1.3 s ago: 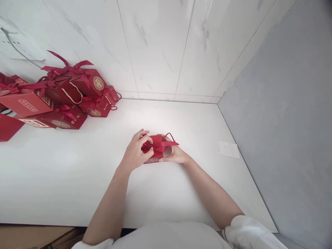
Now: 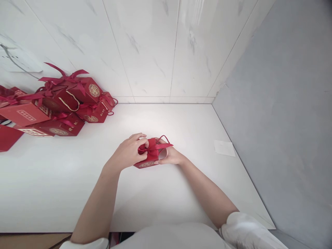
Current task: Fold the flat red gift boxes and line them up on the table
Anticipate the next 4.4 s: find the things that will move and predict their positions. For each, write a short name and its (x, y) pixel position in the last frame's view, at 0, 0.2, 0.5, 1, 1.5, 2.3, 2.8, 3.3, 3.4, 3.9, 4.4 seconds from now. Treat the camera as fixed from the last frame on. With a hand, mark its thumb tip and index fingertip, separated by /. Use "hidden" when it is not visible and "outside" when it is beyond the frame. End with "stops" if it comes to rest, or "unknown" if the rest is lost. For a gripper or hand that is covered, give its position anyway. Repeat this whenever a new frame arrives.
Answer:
small red gift box with ribbon bow: (151, 153) (151, 153) (151, 153) (150, 153) (151, 146) (155, 142) (156, 144) (152, 138) (152, 138) (151, 137) (150, 146)
left hand: (146, 152)/(146, 150) (147, 152)/(146, 150) (144, 152)/(145, 150) (143, 152)/(144, 150) (148, 162)/(141, 132) (152, 159)/(148, 139) (148, 152)/(145, 139) (152, 150)/(146, 139) (150, 147)/(144, 141) (151, 148)/(144, 140) (123, 145)/(123, 140)
right hand: (155, 166)/(150, 143) (155, 166)/(150, 142) (155, 166)/(150, 143) (156, 165)/(150, 142) (157, 158)/(157, 133) (161, 142)/(159, 136) (166, 138)/(166, 137) (169, 135)/(165, 137) (168, 135)/(162, 135) (168, 136)/(161, 136) (178, 132)/(164, 138)

